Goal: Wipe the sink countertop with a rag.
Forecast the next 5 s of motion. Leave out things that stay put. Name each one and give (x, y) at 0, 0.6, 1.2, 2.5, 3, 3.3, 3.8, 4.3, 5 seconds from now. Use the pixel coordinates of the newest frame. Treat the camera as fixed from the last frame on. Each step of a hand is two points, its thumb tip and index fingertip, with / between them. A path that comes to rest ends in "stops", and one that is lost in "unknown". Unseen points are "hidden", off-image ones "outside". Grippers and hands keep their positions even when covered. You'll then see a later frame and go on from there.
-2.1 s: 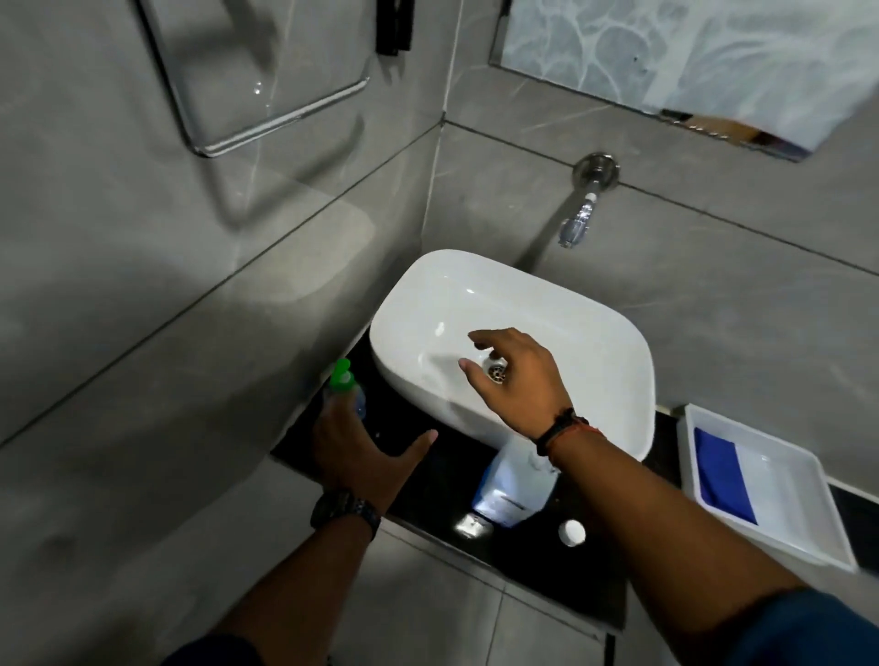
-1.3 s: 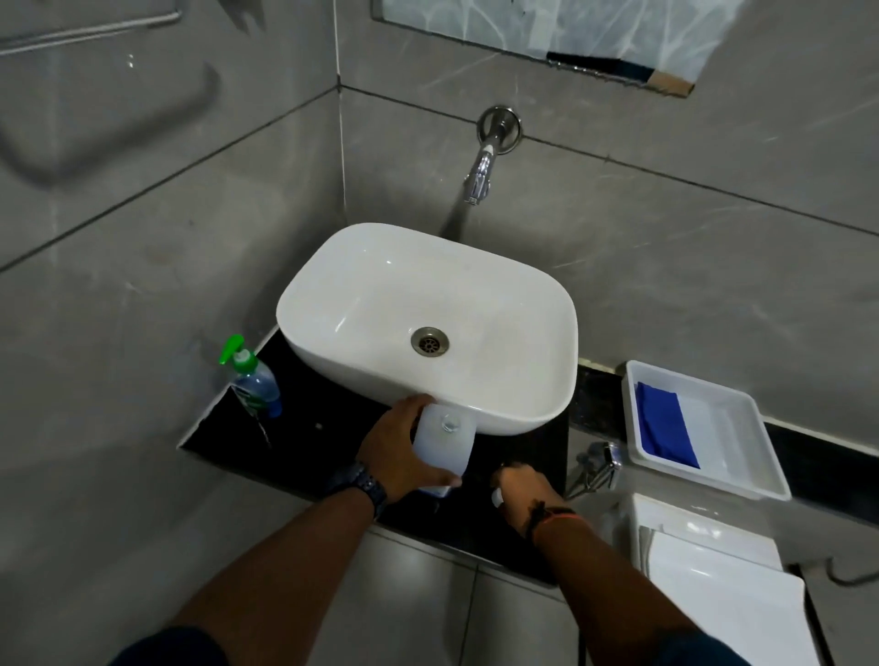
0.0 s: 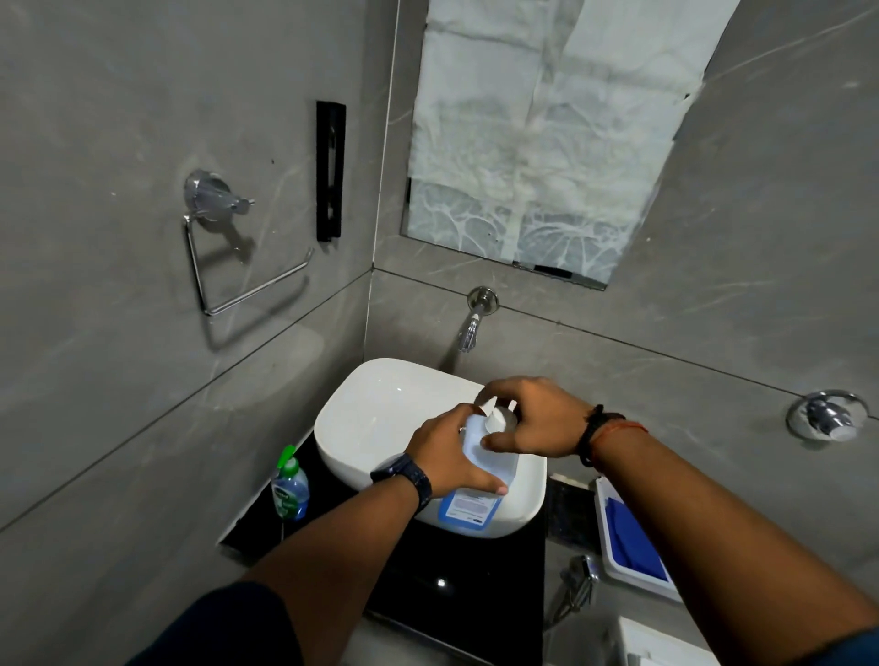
translucent bottle of blue liquid: (479, 474) (483, 471) (481, 471) (492, 453) (504, 405) (566, 397) (703, 468) (703, 518) (697, 515)
white bottle cap: (499, 419) (505, 417) hidden hidden (515, 348) (579, 349) (721, 428) (720, 495) (714, 495)
left hand: (512, 490)/(487, 420) (515, 488)/(492, 425) (514, 485)/(489, 419) (533, 459)/(504, 393) (545, 408)/(505, 359) (597, 407)/(560, 356) (653, 472)/(629, 439) (643, 522)/(619, 483) (617, 514)/(604, 482)
right hand: (479, 438)/(479, 408) (484, 420)/(513, 418) (482, 414)/(521, 419) (497, 370)/(529, 394) (506, 439)/(526, 394) (525, 422)/(581, 391) (681, 473)/(723, 474) (684, 522)/(717, 523) (626, 532)/(649, 539)

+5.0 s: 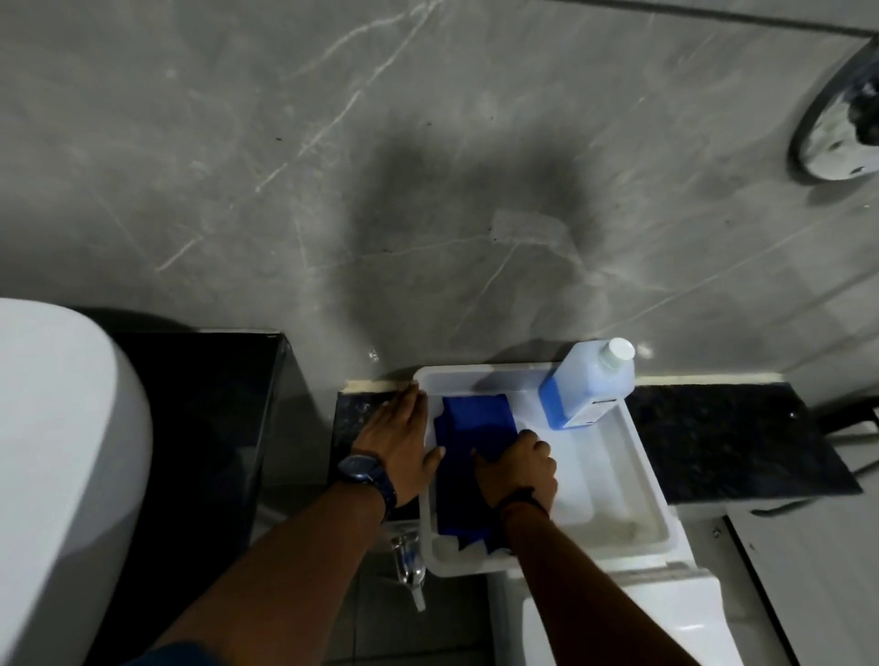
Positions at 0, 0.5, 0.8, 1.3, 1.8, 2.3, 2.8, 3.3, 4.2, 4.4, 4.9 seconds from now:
blue rag: (472, 467) (473, 445) outside hidden outside outside outside outside outside (588, 604) (505, 425)
left hand: (446, 441)/(423, 381) (445, 441)/(429, 378) outside unknown
right hand: (476, 449)/(517, 441) (471, 424)/(488, 413) (377, 606)/(399, 589) unknown

